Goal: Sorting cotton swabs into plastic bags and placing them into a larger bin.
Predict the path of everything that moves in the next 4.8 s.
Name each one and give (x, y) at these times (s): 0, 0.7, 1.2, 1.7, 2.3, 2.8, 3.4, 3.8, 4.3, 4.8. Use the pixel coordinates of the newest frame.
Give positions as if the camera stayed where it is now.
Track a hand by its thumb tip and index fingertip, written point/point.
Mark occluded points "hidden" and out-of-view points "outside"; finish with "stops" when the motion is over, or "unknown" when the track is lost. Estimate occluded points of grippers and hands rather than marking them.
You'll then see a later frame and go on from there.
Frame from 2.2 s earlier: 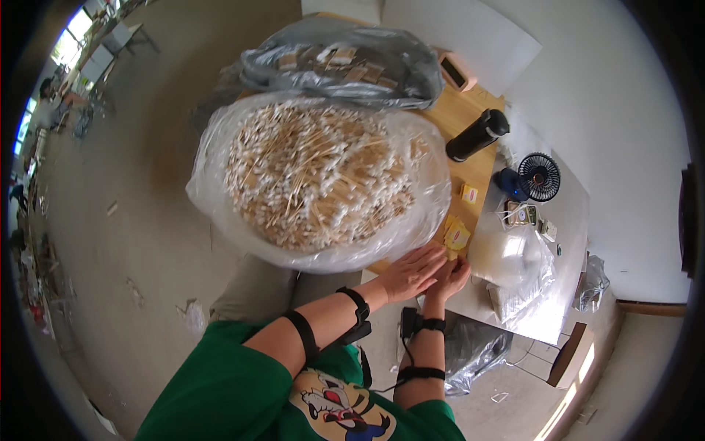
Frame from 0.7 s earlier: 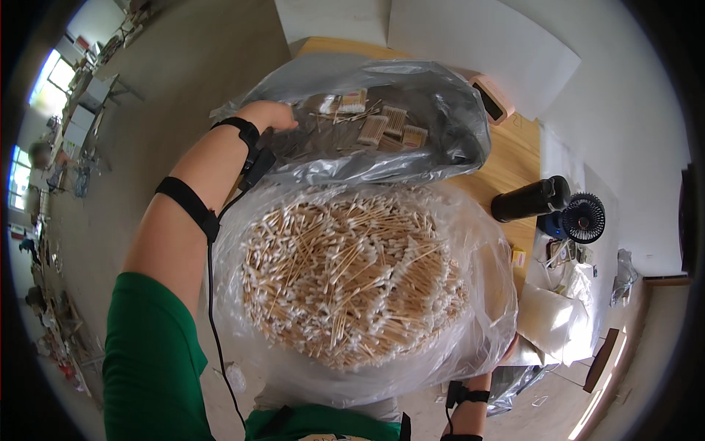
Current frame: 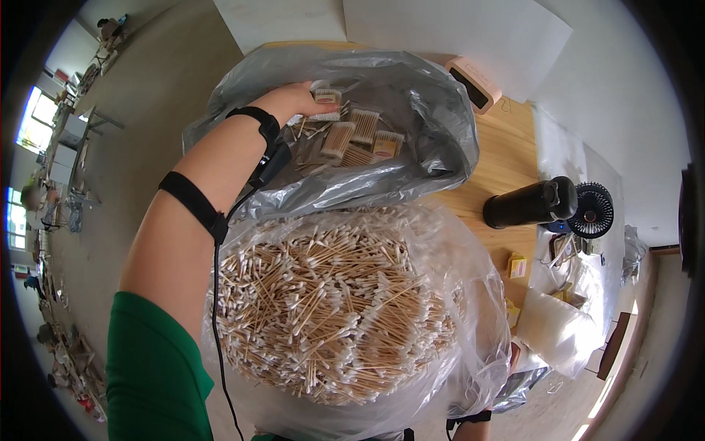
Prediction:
bunch of cotton swab packets: (325, 105) (332, 115) (293, 134) (338, 314) (316, 311) stops
bunch of cotton swab packets: (361, 140) (361, 140) (361, 140) (361, 140) (361, 140) (361, 140) (373, 141) (365, 135) (370, 144) (397, 148)
left hand: (339, 115)/(312, 77) (320, 137)/(329, 99) (307, 149)/(311, 88) (343, 331)/(360, 274) (278, 114)/(285, 107) (269, 118)/(281, 96) (353, 173)/(377, 128) (367, 162)/(373, 126) (351, 146)/(358, 126) (351, 172)/(393, 146)
right hand: (503, 346)/(505, 343) (500, 345)/(502, 342) (503, 338)/(504, 336) (502, 332)/(503, 329) (501, 340)/(503, 336) (501, 343)/(502, 341) (500, 343)/(500, 341) (499, 343)/(499, 341) (499, 343)/(499, 341) (501, 338)/(502, 336)

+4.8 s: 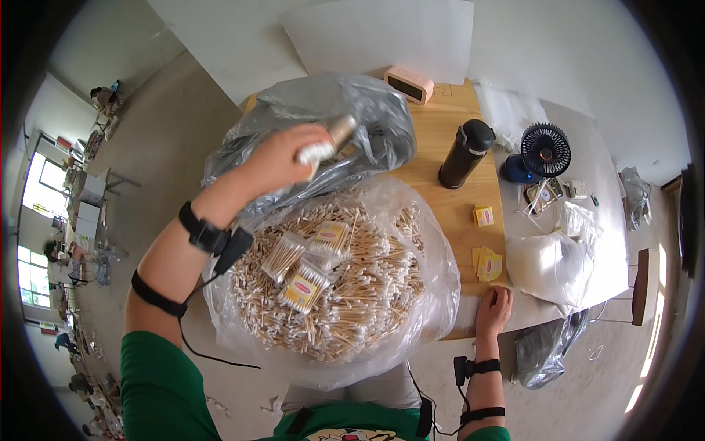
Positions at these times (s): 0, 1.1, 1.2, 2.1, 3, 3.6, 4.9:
gray plastic bag: (314, 132) (316, 154) (317, 148) (250, 135) (326, 180) (221, 274) (285, 198)
bunch of cotton swab packets: (327, 141) (362, 265) stops
left hand: (307, 164)/(329, 142) (303, 169)/(314, 127) (294, 154)/(307, 121) outside unknown
right hand: (495, 291)/(495, 289) (499, 289)/(501, 287) (503, 287)/(501, 287) (363, 227)/(358, 214) (350, 274)/(356, 266) (376, 184)/(378, 182) (344, 209)/(352, 206)

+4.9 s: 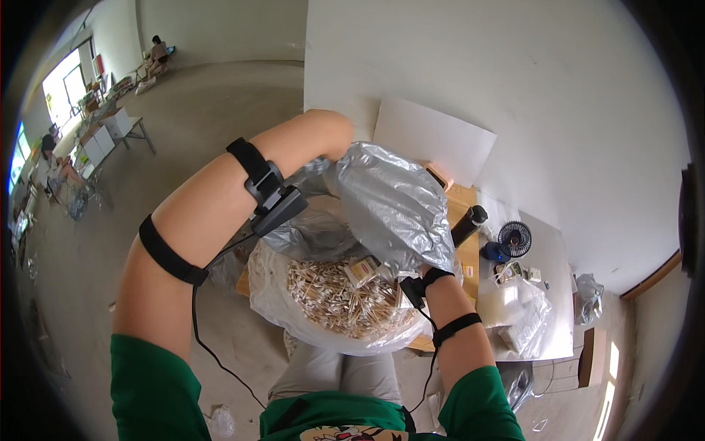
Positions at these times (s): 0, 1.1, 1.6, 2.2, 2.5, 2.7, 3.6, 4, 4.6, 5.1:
gray plastic bag: (369, 209) (357, 199) (352, 185) (353, 170) (366, 179) (378, 180) (346, 172) (344, 189) (343, 179) (355, 171)
bunch of cotton swab packets: hidden (341, 224) (344, 225) (418, 285) (463, 291) (405, 276) (369, 279) stops
left hand: (324, 159)/(327, 145) (362, 120)/(372, 118) (374, 95)/(390, 84) (342, 74)/(365, 52) (369, 80)/(383, 64) (391, 94)/(400, 78) (344, 107)/(348, 78) (281, 136)/(284, 124) (300, 136)/(308, 107) (296, 107)/(297, 94)
right hand: (387, 237)/(389, 238) (351, 233)/(346, 223) (349, 235)/(342, 223) (414, 299)/(421, 285) (456, 304)/(466, 290) (402, 288)/(418, 264) (429, 182)/(424, 172) (447, 183)/(439, 168) (440, 196)/(440, 183) (449, 214)/(447, 190)

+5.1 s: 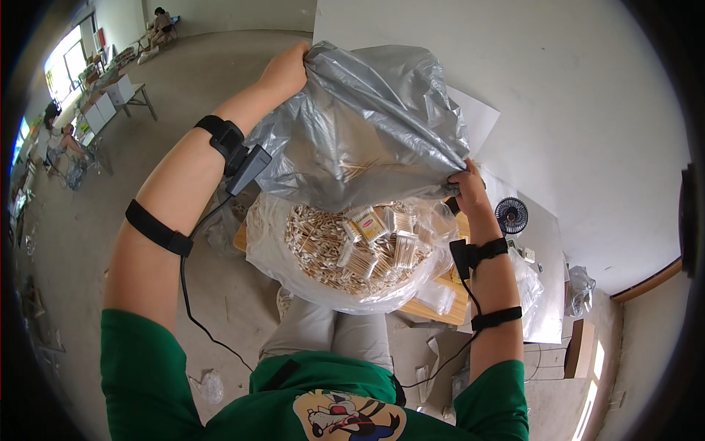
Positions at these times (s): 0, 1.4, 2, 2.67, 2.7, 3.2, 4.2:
gray plastic bag: (358, 127) (364, 138) (356, 131) (356, 117) (358, 119) (403, 101) (392, 136)
large clear bag of loose cotton swabs: (352, 247) (352, 247) (352, 247) (352, 247) (352, 247) (352, 247) (360, 230)
left hand: (303, 63)/(305, 52) (297, 104)/(307, 96) (281, 96)/(290, 85) (317, 56)/(337, 49) (326, 55)/(342, 48) (371, 84)/(387, 57) (308, 143)/(298, 148)
right hand: (448, 177)/(447, 155) (454, 181)/(453, 171) (456, 176)/(454, 164) (447, 152)/(442, 146) (447, 150)/(442, 145) (447, 151)/(465, 151) (446, 209)/(449, 207)

